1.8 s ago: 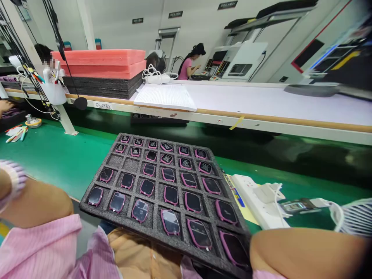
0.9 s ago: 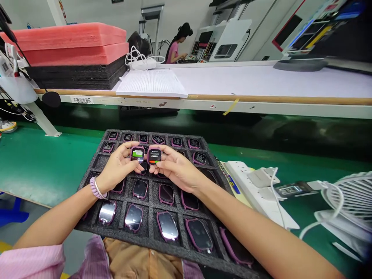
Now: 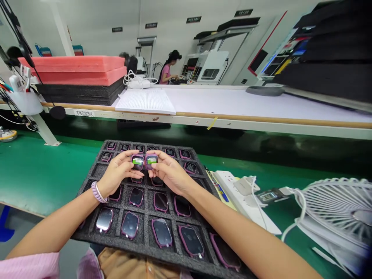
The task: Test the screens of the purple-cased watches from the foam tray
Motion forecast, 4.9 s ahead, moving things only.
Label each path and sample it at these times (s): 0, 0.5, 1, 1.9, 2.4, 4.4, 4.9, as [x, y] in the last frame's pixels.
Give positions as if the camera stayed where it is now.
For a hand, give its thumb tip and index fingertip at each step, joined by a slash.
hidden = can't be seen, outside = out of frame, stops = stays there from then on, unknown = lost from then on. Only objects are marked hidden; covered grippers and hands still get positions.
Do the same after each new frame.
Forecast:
purple-cased smartwatch: [138, 161] [147, 101] [147, 106] [147, 105] [146, 106] [11, 150] [101, 169]
purple-cased smartwatch: [151, 161] [168, 102] [169, 106] [169, 105] [169, 106] [181, 134] [120, 170]
left hand: [137, 164]/[139, 153] [143, 109]/[148, 86] [154, 117]/[148, 92] [155, 117]/[149, 92] [153, 112]/[149, 94] outside [103, 179]/[105, 159]
right hand: [150, 165]/[147, 155] [172, 88]/[165, 91] [168, 113]/[166, 95] [168, 120]/[167, 93] [170, 111]/[167, 95] [161, 125]/[152, 120] [119, 183]/[118, 162]

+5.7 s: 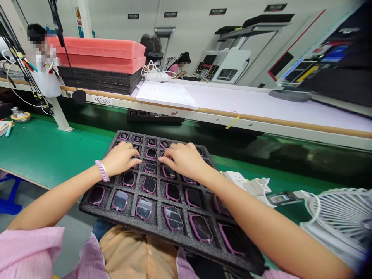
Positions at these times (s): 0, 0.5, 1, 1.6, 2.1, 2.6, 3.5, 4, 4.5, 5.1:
purple-cased smartwatch with dark dial: [150, 167] [159, 160] [154, 152] [154, 152] [154, 153] [153, 151] [158, 161] [152, 156] [149, 157] [149, 156]
purple-cased smartwatch with yellow dial: [169, 172] [168, 167] [169, 156] [172, 155] [172, 157] [172, 156] [169, 162] [169, 156] [167, 160] [167, 161]
left hand: [140, 161]/[138, 158] [160, 164]/[157, 159] [161, 156]/[159, 150] [160, 157]/[159, 147] [159, 157]/[160, 147] [158, 155]/[157, 145] [164, 165]/[163, 156] [156, 161]/[156, 152] stops
right hand: [160, 159]/[166, 162] [163, 167]/[166, 169] [172, 155]/[166, 148] [175, 158]/[167, 149] [175, 159]/[168, 149] [175, 160]/[167, 150] [171, 162]/[163, 156] [171, 161]/[165, 151] [171, 164]/[162, 153] [172, 164]/[161, 154]

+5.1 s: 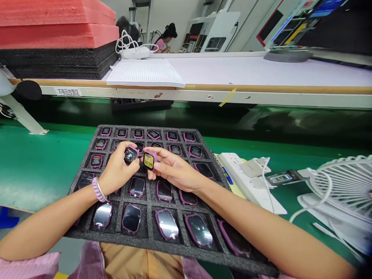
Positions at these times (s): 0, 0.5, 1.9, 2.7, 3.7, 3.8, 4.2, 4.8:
purple-cased smartwatch with dark dial: [130, 155] [131, 156] [131, 156] [139, 156] [131, 154] stops
right hand: [154, 165]/[143, 151] [154, 166]/[144, 151] [156, 165]/[144, 152] [155, 164]/[149, 149] stops

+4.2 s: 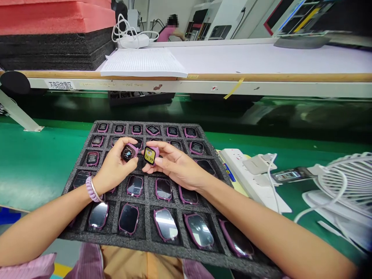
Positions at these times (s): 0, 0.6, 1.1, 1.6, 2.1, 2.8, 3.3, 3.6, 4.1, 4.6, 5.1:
purple-cased smartwatch with dark dial: [128, 153] [129, 154] [129, 154] [130, 154] [131, 154] [132, 155] [133, 150] [136, 153] [139, 156] stops

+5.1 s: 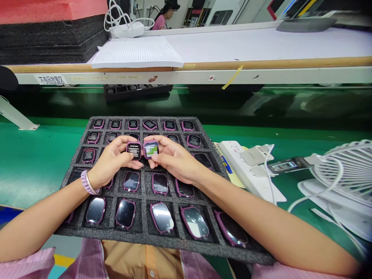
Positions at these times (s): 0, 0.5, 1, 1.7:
right hand: [149, 159]/[145, 141] [149, 149]/[146, 143] [148, 157]/[146, 143] [149, 157]/[145, 140]

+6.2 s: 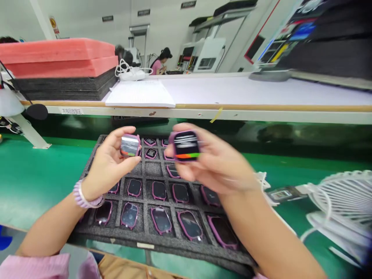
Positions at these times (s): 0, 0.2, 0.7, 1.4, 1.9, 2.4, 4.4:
purple-cased smartwatch with dark dial: [130, 146] [136, 145] [140, 148] [141, 146] [146, 99] [146, 65] hidden
purple-cased smartwatch with yellow dial: hidden [153, 150] [155, 152] [156, 148] [173, 98] [189, 61] hidden
left hand: [137, 153]/[132, 131] [146, 158]/[140, 134] [142, 157]/[140, 137] [140, 148]/[142, 135] [149, 115]/[147, 79] [165, 92]/[154, 27] unknown

